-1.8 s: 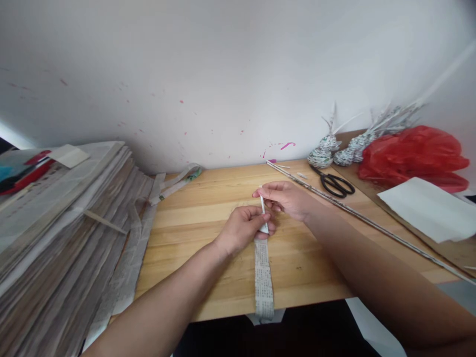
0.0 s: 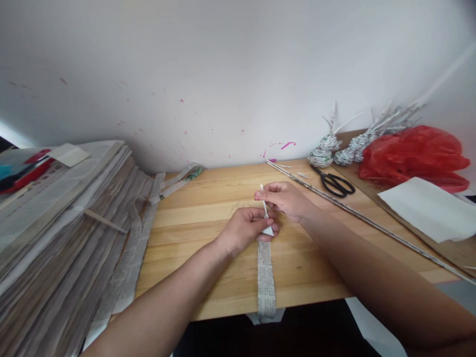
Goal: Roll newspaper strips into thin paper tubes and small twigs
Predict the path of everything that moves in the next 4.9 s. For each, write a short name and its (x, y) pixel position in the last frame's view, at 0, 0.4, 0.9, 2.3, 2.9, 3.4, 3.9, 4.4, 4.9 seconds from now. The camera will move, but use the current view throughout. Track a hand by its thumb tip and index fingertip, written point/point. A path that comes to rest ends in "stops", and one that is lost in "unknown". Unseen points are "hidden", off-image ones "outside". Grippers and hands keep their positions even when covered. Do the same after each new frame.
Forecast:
partly rolled newspaper strip: (267, 233) (254, 219) (251, 217) (266, 231) stops
left hand: (280, 220)/(281, 222) (259, 198)/(261, 200) (249, 194)/(253, 195) (276, 216)/(279, 223) (274, 218)/(280, 218) (279, 221)/(281, 221) stops
right hand: (255, 194)/(264, 200) (250, 205)/(248, 201) (256, 215)/(248, 207) (259, 190)/(253, 197) (262, 194)/(257, 201) (257, 191)/(265, 199) (257, 194)/(265, 201) (258, 196)/(264, 203) (262, 186)/(261, 196)

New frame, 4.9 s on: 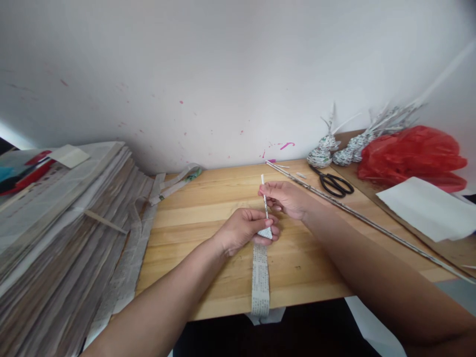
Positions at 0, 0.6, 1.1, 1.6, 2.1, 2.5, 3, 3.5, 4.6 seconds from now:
right hand: (260, 187)/(260, 196) (263, 188)/(257, 194) (261, 182)/(255, 192) (260, 191)/(255, 199) (258, 195)/(253, 203) (258, 189)/(251, 196) (256, 195)/(264, 201) (258, 192)/(254, 201) (258, 202)/(257, 209)

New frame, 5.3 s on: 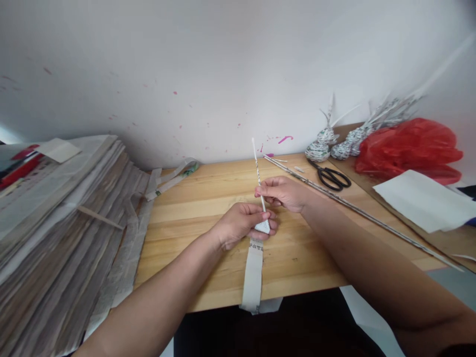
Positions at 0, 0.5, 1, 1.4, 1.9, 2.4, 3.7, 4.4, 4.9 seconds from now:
partly rolled newspaper strip: (263, 227) (263, 226) (265, 226) (264, 226) (265, 227) (265, 226) (263, 226) (256, 214) (258, 217)
left hand: (274, 213)/(276, 217) (273, 213)/(276, 216) (271, 212)/(278, 214) (273, 214)/(277, 215) (274, 213)/(277, 214) (273, 213)/(277, 214) (273, 213)/(277, 215) (265, 201)/(267, 203) (266, 203)/(269, 206)

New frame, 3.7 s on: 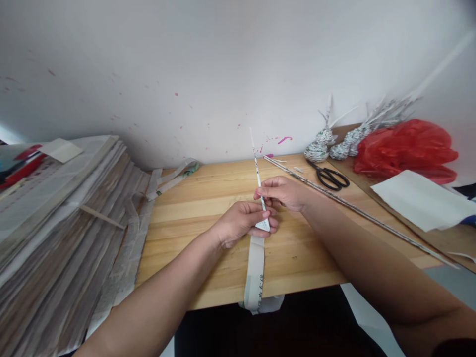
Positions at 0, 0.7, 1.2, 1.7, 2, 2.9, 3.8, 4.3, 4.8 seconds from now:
partly rolled newspaper strip: (263, 225) (257, 213) (258, 216) (259, 217) (261, 220) (265, 226) (262, 225) (264, 227) (268, 231)
left hand: (273, 212)/(277, 214) (265, 201)/(267, 202) (267, 202)/(269, 205) (268, 205)/(273, 207) (271, 207)/(275, 211) (277, 216)/(278, 218) (274, 215)/(275, 219) (275, 217)/(278, 217) (278, 223)/(281, 221)

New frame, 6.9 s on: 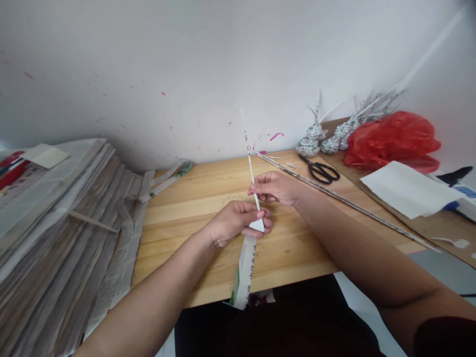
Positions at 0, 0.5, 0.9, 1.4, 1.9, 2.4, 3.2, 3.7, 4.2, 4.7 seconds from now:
partly rolled newspaper strip: (258, 224) (260, 224) (259, 224) (258, 223) (259, 224) (258, 223) (257, 222) (257, 223) (256, 220) (251, 199)
left hand: (267, 213)/(271, 215) (268, 213)/(273, 214) (268, 213)/(272, 214) (266, 212)/(271, 213) (266, 212)/(273, 213) (268, 213)/(271, 214) (269, 216)/(273, 217) (267, 215)/(271, 213) (266, 211)/(270, 213) (248, 212)/(247, 207)
right hand: (249, 187)/(251, 194) (254, 188)/(254, 195) (251, 184)/(250, 191) (254, 179)/(250, 188) (254, 188)/(250, 195) (248, 188)/(259, 191) (254, 195)/(252, 198) (253, 194)/(252, 198) (253, 203)/(250, 198) (250, 188)/(256, 187)

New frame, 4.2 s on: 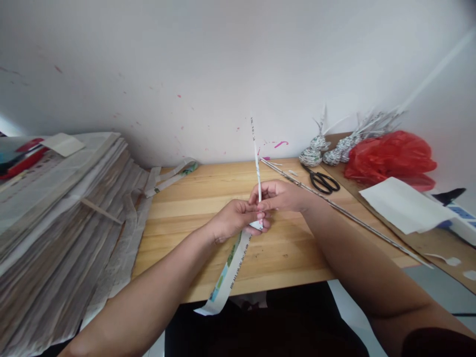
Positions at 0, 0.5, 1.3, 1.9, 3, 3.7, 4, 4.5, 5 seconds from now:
partly rolled newspaper strip: (258, 222) (254, 202) (257, 178) (233, 179) (243, 186) (244, 187) (241, 188) (241, 207) (239, 206)
left hand: (268, 214)/(271, 217) (251, 215)/(250, 209) (254, 180)/(259, 187) (235, 173)/(235, 177) (245, 178)/(243, 181) (246, 180)/(242, 181) (240, 179)/(234, 175) (203, 134)/(197, 134) (223, 146)/(222, 149)
right hand: (257, 205)/(253, 201) (254, 192)/(259, 191) (258, 173)/(262, 175) (245, 196)/(245, 194) (251, 190)/(250, 194) (250, 190)/(246, 189) (252, 190)/(250, 191) (247, 210)/(247, 211) (247, 209)/(248, 212)

